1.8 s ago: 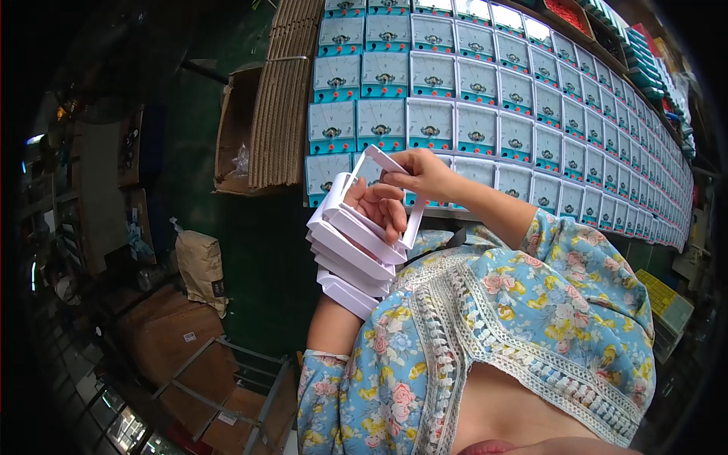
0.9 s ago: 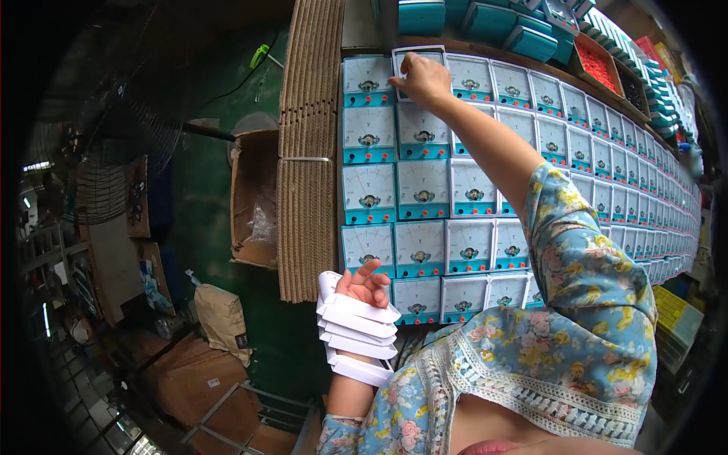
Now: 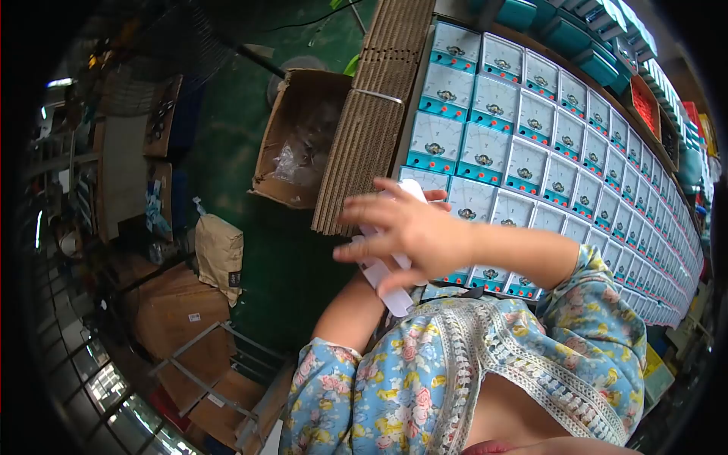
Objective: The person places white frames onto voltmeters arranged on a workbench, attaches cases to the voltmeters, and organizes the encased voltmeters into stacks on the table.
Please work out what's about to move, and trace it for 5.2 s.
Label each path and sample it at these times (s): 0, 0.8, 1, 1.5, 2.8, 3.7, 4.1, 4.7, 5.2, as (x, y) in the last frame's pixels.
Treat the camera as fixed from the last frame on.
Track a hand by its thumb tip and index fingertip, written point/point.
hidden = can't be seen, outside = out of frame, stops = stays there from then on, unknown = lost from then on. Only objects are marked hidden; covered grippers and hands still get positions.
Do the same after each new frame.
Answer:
stack of white frames: (387, 262) (370, 306) (365, 286) (383, 242) (398, 209) (389, 228) (388, 227) (392, 225) (383, 224)
white plastic frame: hidden hidden (400, 261) (426, 214) (455, 41) stops
white plastic frame: hidden hidden hidden hidden hidden (513, 94) (499, 100) stops
left hand: (409, 191)/(438, 197) (376, 306)/(400, 271) (344, 301)/(378, 247) (392, 249)/(396, 216) (400, 227)/(394, 204) (403, 234)/(398, 211) (396, 235)/(394, 219) (396, 242)/(393, 223) (403, 231)/(394, 206)
right hand: (386, 294)/(345, 255) (387, 321)/(358, 287) (423, 232)/(430, 203) (450, 189)/(457, 184) (440, 51)/(429, 32) (487, 78)/(495, 89) (475, 95)/(496, 68) (480, 96)/(492, 67) (460, 134)/(461, 132)

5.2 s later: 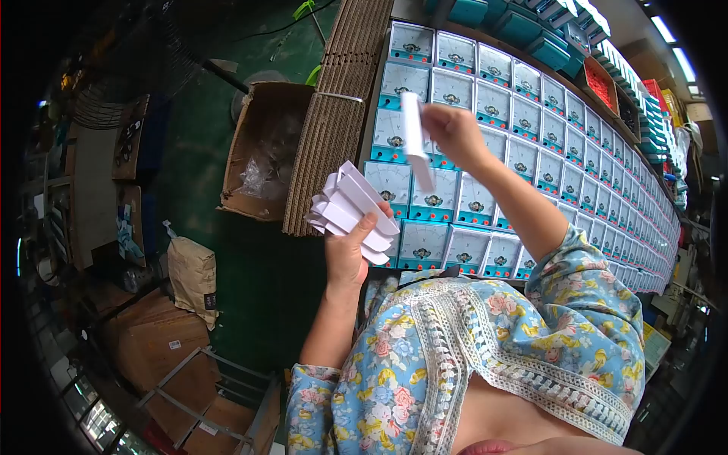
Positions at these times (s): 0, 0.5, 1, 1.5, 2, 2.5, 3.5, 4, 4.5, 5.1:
stack of white frames: (353, 212) (331, 224) (331, 221) (331, 227) (324, 253) (322, 251) (346, 245) (352, 232) (332, 249) (345, 237)
white plastic frame: (416, 141) (400, 83) (406, 83) (419, 87) stops
white plastic frame: hidden hidden hidden (367, 218) (394, 138) (390, 133) (413, 143) stops
white plastic frame: hidden hidden hidden hidden hidden hidden (449, 136) (446, 137) (464, 152) (464, 152)
white plastic frame: hidden hidden hidden hidden hidden hidden hidden (371, 217) (460, 187) (448, 180)
left hand: (373, 215)/(362, 194) (343, 229)/(337, 214) (337, 230)/(333, 218) (340, 237)/(342, 217) (332, 256)/(330, 244) (331, 256)/(331, 247) (346, 241)/(348, 232) (342, 240)/(350, 232) (335, 232)/(342, 223) (333, 238)/(341, 227)
right hand: (420, 121)/(420, 119) (386, 95)/(368, 76) (387, 96)/(385, 64) (408, 172)/(397, 194) (370, 135)/(381, 141) (379, 137)/(390, 99) (432, 146)/(421, 123) (430, 147)/(432, 116) (430, 176)/(439, 183) (424, 182)/(438, 153)

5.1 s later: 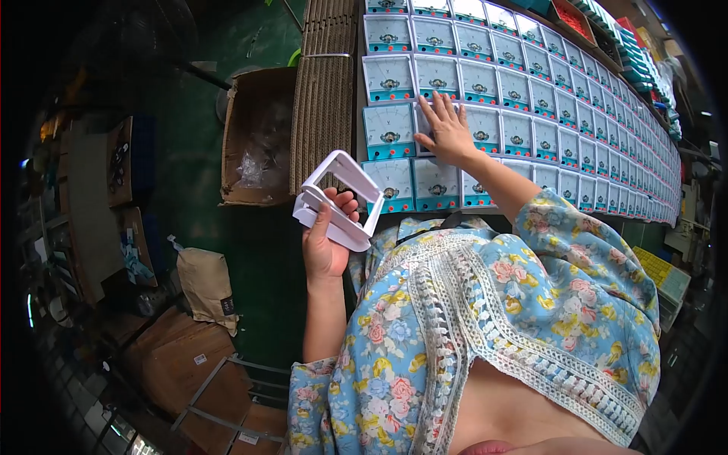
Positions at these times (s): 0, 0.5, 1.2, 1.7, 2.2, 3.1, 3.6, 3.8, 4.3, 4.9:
stack of white frames: (337, 201) (328, 211) (338, 215) (353, 218) (350, 218) (371, 228) (343, 202) (347, 198) (328, 152) (311, 139)
white plastic frame: (439, 126) (446, 114) (459, 92) stops
white plastic frame: (345, 196) (411, 128) (402, 123) (410, 89) stops
white plastic frame: hidden hidden (344, 205) (369, 198) (462, 183) (444, 172) stops
white plastic frame: hidden hidden hidden hidden hidden (383, 204) (404, 178) (406, 179) (403, 180) (387, 173)
left hand: (323, 205)/(330, 192) (321, 198)/(332, 186) (331, 212)/(334, 202) (335, 217)/(343, 206) (357, 192)/(370, 190) (356, 223)/(373, 207) (375, 198)/(368, 186) (385, 193)/(377, 184) (351, 140)/(346, 134) (348, 75)/(328, 64)
right hand: (415, 134)/(423, 101) (406, 101)/(398, 92) (387, 151)/(369, 129) (395, 147)/(388, 126) (438, 184)/(445, 187) (402, 185)/(402, 184) (395, 206)/(375, 181) (396, 211)/(374, 174) (403, 210)/(381, 167) (583, 130)/(593, 111)

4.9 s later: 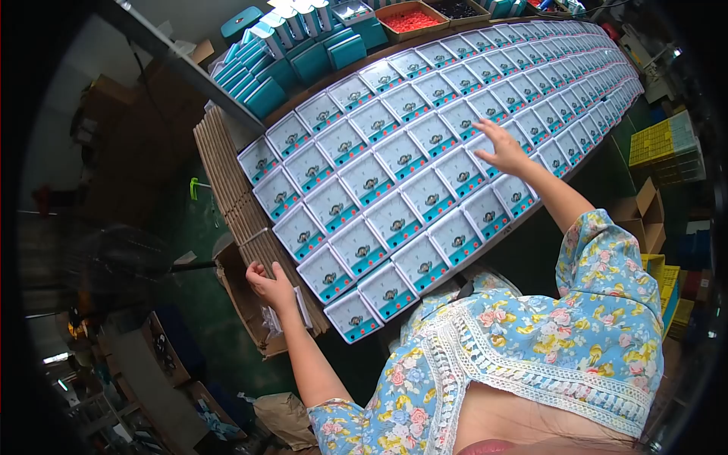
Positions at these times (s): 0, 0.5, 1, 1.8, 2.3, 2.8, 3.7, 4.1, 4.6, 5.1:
row of teal voltmeters: (336, 104) (336, 104) (330, 105) (335, 98) (328, 104) (328, 108) (320, 81) stops
left hand: (273, 263)/(255, 264) (254, 167)/(227, 182) (265, 154)/(236, 174) (274, 144)/(237, 165) (265, 151)/(232, 171) (262, 152)/(233, 173) (230, 142)/(229, 162) (283, 172)/(244, 189) (286, 166)/(245, 185) (280, 176)/(237, 192)
right hand: (477, 154)/(474, 125) (409, 65)/(419, 47) (402, 68)/(416, 47) (415, 61)/(417, 43) (387, 73)/(396, 51) (388, 63)/(417, 44) (406, 29)/(414, 20) (401, 99)/(422, 71) (418, 89)/(448, 66) (415, 90)/(443, 68)

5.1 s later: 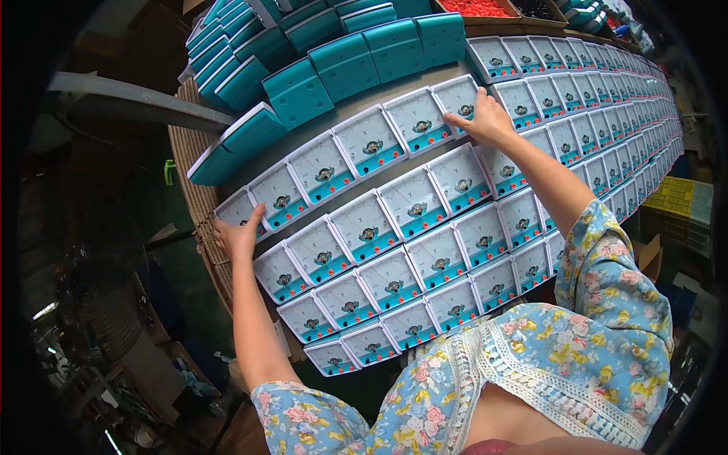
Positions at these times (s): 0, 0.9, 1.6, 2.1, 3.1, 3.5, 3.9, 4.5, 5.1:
row of teal voltmeters: (347, 156) (347, 155) (346, 157) (346, 157) (346, 156) (339, 137) (328, 122) stops
teal voltmeter: (419, 121) (420, 120) (427, 120) (422, 225) (420, 123) (415, 105) (410, 82) stops
left hand: (262, 210)/(213, 221) (262, 205)/(213, 219) (322, 196)/(262, 170) (455, 244)/(399, 170) (257, 216)/(219, 228) (235, 190)/(212, 215) (200, 174)/(167, 188) (336, 81)/(324, 64) (354, 102)/(328, 67)
right hand: (445, 121)/(486, 92) (440, 116)/(484, 95) (430, 152)/(428, 75) (420, 223)/(399, 162) (471, 118)/(492, 98) (452, 83)/(483, 90) (452, 30)/(467, 22) (433, 46)/(425, 31) (420, 60)/(411, 29)

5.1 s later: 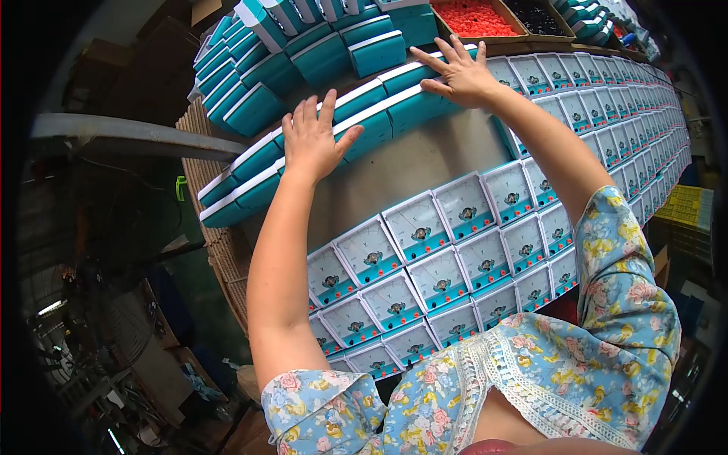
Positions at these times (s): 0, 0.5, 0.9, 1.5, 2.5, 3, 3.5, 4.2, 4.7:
row of teal voltmeters: (392, 241) (393, 242) (382, 240) (383, 238) (371, 224) (353, 180) stops
row of teal voltmeters: (417, 292) (417, 292) (417, 292) (417, 292) (417, 292) (417, 292) (413, 292) (393, 267) (387, 257)
left hand: (358, 128)/(331, 92) (298, 296)/(271, 294) (299, 285)/(255, 290) (301, 279)/(256, 290) (282, 263)/(241, 275) (239, 268)/(221, 265) (327, 324)/(282, 327) (308, 301)/(259, 305) (304, 293)/(253, 298)
right hand: (424, 81)/(414, 49) (477, 224)/(498, 185) (455, 219)/(481, 181) (482, 193)/(519, 163) (471, 178)/(507, 161) (502, 151)/(516, 119) (472, 266)/(507, 232) (481, 238)/(526, 203) (479, 225)/(521, 195)

